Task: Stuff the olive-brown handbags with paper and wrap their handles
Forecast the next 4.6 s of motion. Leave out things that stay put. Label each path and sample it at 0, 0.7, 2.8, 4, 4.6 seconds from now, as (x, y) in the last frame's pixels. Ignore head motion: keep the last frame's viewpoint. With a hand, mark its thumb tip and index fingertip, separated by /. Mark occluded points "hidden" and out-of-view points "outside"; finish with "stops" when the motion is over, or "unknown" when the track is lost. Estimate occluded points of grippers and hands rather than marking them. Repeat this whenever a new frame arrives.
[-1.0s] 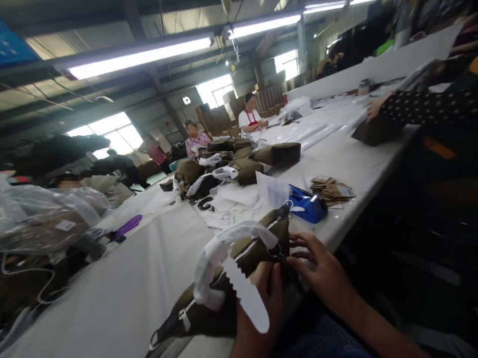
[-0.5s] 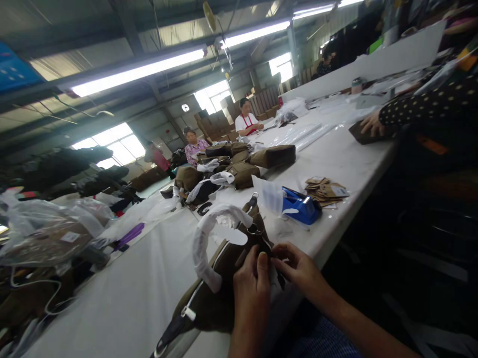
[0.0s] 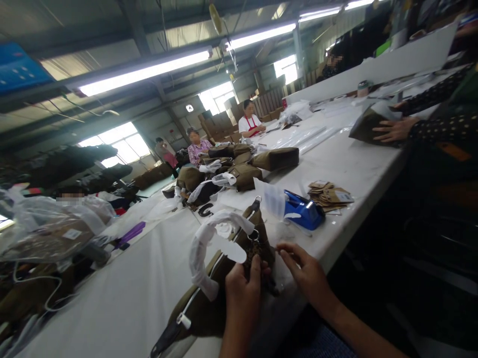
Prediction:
olive-brown handbag with wrapped handles: (220, 288) (223, 254) (217, 263) stops
leopard-print bag charm: (265, 271) (235, 255) (242, 264) (250, 270) (254, 267)
white tissue paper sheet: hidden hidden hidden (256, 287) (257, 277)
left hand: (260, 255)/(263, 262) (237, 251)/(246, 256) (244, 260)/(245, 252) (234, 274)/(243, 283) (251, 261)/(258, 260)
right hand: (278, 254)/(274, 248) (267, 267)/(273, 250) unknown

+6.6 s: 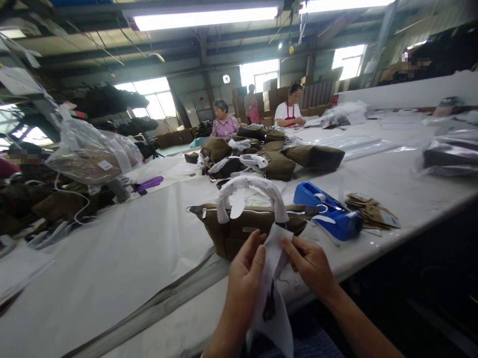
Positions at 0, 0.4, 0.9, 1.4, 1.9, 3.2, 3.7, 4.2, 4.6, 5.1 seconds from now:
white tissue paper sheet: (273, 283) (273, 277) (278, 270) (277, 264) (277, 265) (275, 272) (282, 272) (282, 270) (280, 260) (277, 272)
piece of clear tape: hidden hidden hidden hidden (357, 222) (283, 237) (283, 244) hidden hidden hidden
left hand: (272, 253)/(266, 234) (282, 251)/(282, 257) (285, 251)/(281, 249) (282, 251)/(280, 251) (282, 251)/(280, 251) (280, 254)/(282, 253) (287, 253)/(287, 250) (289, 250)/(287, 251) (287, 248)/(284, 256) (280, 281)/(278, 276)
right hand: (281, 241)/(281, 256) (280, 244)/(276, 248) (311, 224)/(307, 233) (338, 201)/(338, 205) (356, 220)/(355, 225) (278, 234)/(297, 253) (286, 240)/(279, 249) (285, 288)/(285, 282) (281, 300)/(280, 300) (285, 286)/(285, 299)

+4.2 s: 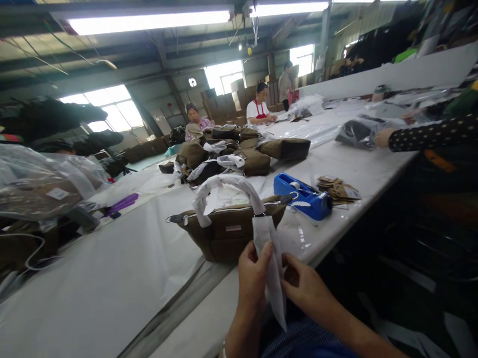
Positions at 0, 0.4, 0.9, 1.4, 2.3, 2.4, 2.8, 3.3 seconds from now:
piece of clear tape: hidden hidden hidden hidden (328, 213) (325, 220) (276, 275) (263, 270)
left hand: (272, 243)/(272, 244) (271, 241)/(270, 249) (269, 275)/(267, 269) (267, 269)/(264, 264) (266, 266)/(262, 262) (266, 266)/(262, 262) (269, 273)/(266, 265) (266, 277)/(262, 266)
right hand: (275, 280)/(275, 274) (272, 292)/(271, 292) (273, 278)/(276, 290) (310, 191)/(313, 194) (327, 206)/(326, 210) (326, 218)/(326, 218) (278, 277)/(279, 289) (264, 267)/(278, 273)

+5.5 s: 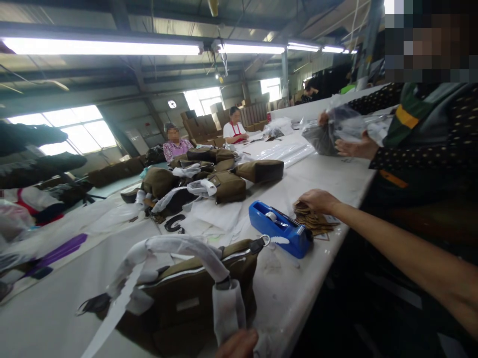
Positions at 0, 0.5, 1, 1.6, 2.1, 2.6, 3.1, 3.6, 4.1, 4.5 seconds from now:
olive-brown handbag with wrapped handles: (183, 303) (183, 303) (183, 303) (183, 303) (183, 303) (180, 341) (169, 324) stops
brown paper hang tag: hidden (304, 205) hidden hidden outside outside outside outside outside outside

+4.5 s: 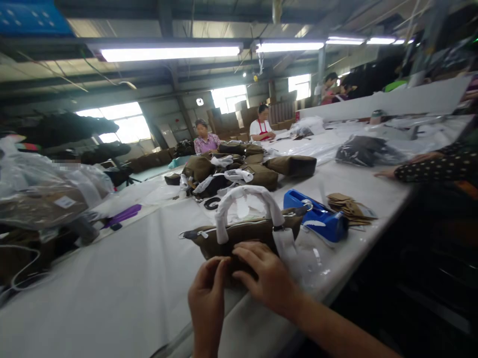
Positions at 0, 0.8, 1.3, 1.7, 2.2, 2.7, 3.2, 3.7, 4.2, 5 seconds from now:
olive-brown handbag with wrapped handles: (246, 242) (246, 242) (246, 242) (246, 242) (246, 242) (246, 242) (246, 242) (246, 242) (254, 248) (256, 262)
brown paper hang tag: (235, 272) (254, 262) (251, 264) (252, 264) (251, 266) (254, 268) (245, 266) (251, 268) (256, 258) (235, 228)
left hand: (228, 263)/(225, 261) (239, 260)/(245, 256) (239, 261)/(243, 258) (240, 263)/(243, 263) (238, 265)/(240, 267) (239, 265)/(243, 266) (232, 266)/(237, 266) (225, 273)/(226, 269) (224, 252)/(214, 240) (256, 245)/(254, 232)
right hand: (239, 264)/(233, 253) (249, 250)/(248, 249) (246, 253)/(248, 242) (245, 255)/(246, 243) (246, 258)/(245, 250) (246, 258)/(244, 253) (255, 255)/(251, 243) (254, 257)/(249, 245) (291, 247)/(294, 228) (250, 225)/(234, 217)

